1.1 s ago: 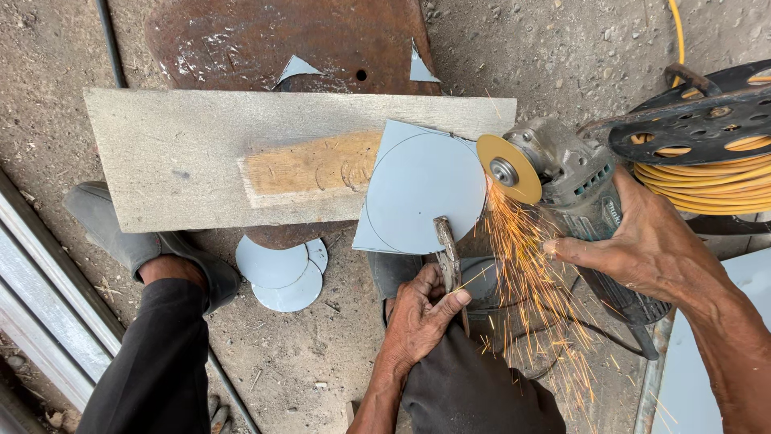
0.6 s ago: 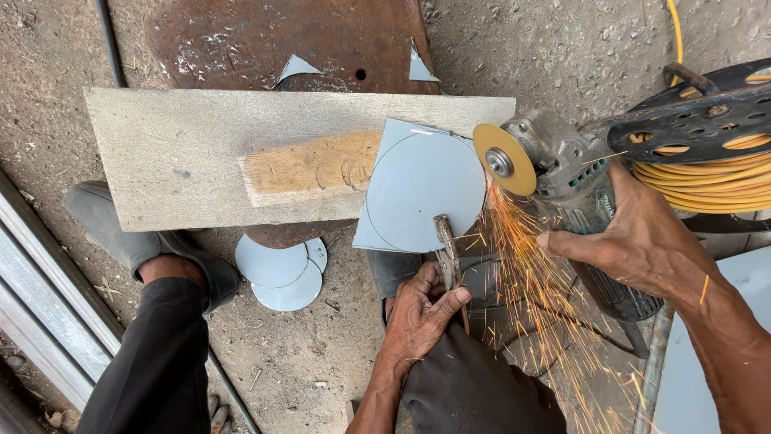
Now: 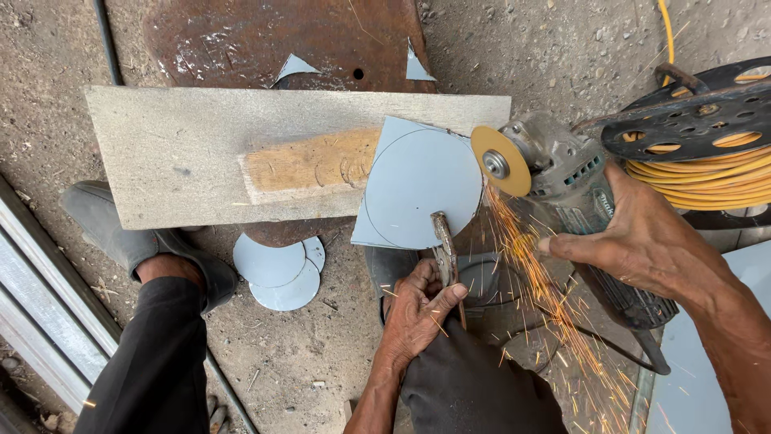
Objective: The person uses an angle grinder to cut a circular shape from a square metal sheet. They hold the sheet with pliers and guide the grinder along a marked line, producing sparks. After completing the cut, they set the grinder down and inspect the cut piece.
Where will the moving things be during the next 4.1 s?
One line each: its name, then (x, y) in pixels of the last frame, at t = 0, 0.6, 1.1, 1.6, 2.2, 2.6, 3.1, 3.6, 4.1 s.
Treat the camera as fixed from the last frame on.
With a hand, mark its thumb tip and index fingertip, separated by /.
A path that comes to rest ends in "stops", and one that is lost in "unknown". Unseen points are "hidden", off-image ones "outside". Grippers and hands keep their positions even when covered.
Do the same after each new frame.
angle grinder with yellow disc: (575, 194) (583, 186) (582, 187) (576, 182) (575, 181) (591, 185) (583, 176) stops
right hand: (552, 253)/(593, 173) (558, 245)/(594, 155) (553, 242)/(587, 158) (551, 237)/(579, 150) (551, 239)/(584, 151) (574, 243)/(616, 150) (556, 228)/(595, 146) (561, 229)/(600, 159) (559, 227)/(588, 147)

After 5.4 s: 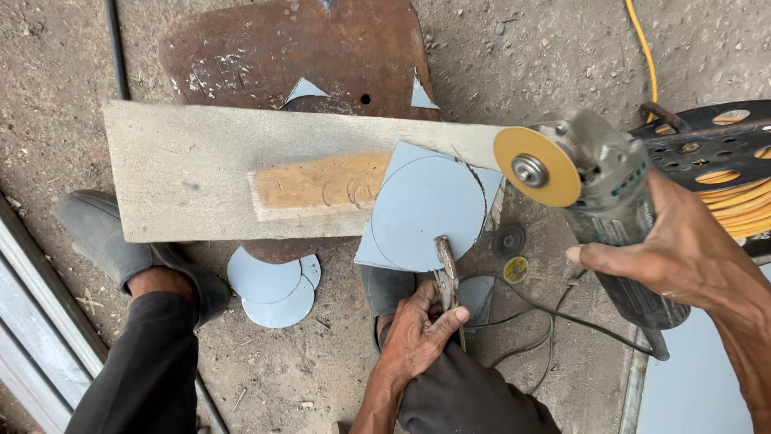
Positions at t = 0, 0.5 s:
angle grinder with yellow disc: (606, 205) (583, 204)
left hand: (470, 308)/(455, 300) (479, 306)/(459, 283)
right hand: (582, 265)/(605, 183) (561, 256)/(595, 176)

